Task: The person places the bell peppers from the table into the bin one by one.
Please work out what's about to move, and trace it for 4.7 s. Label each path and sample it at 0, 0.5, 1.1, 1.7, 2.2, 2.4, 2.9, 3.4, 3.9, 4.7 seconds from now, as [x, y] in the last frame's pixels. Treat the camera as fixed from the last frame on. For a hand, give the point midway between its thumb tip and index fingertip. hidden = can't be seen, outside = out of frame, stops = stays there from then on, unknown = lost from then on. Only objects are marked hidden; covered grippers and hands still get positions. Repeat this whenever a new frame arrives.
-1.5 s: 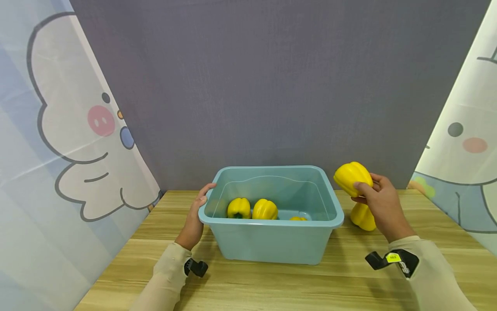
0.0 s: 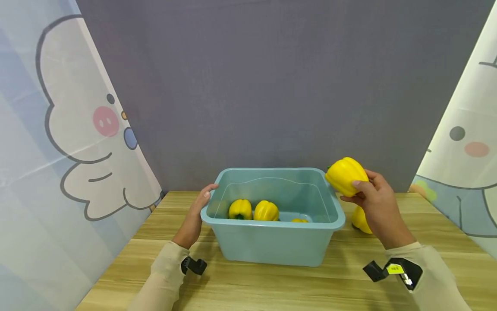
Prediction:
yellow bell pepper: [346, 176] [345, 177] [342, 177] [335, 180] [330, 183] [329, 185] [324, 185] [321, 185] [318, 184] hidden
right hand: [359, 177] [357, 177] [354, 177] [347, 179] [341, 182] [340, 182] [334, 179] [329, 179] [324, 176] unknown

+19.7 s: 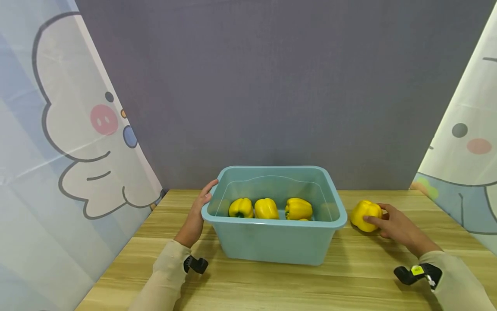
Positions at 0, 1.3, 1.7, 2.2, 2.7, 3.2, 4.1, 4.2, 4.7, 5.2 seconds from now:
yellow bell pepper: [366, 216] [363, 215] [362, 214] [360, 213] [361, 210] [361, 207] [362, 196] [362, 195] [362, 193] [362, 190]
right hand: [379, 214] [378, 212] [374, 208] [373, 208] [374, 206] [374, 204] [375, 195] [375, 195] [376, 191] [376, 188]

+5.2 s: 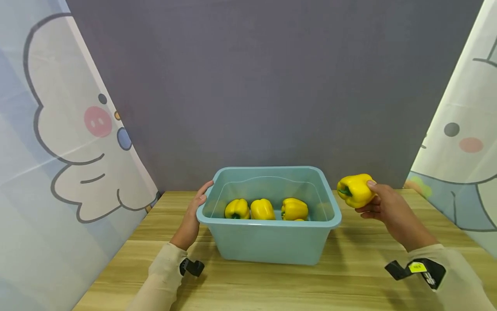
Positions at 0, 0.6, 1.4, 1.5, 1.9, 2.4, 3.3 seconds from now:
yellow bell pepper: [356, 190] [355, 188] [355, 177] [355, 175] [348, 174] [337, 172] hidden
right hand: [370, 187] [370, 186] [370, 175] [369, 173] [362, 170] [350, 165] unknown

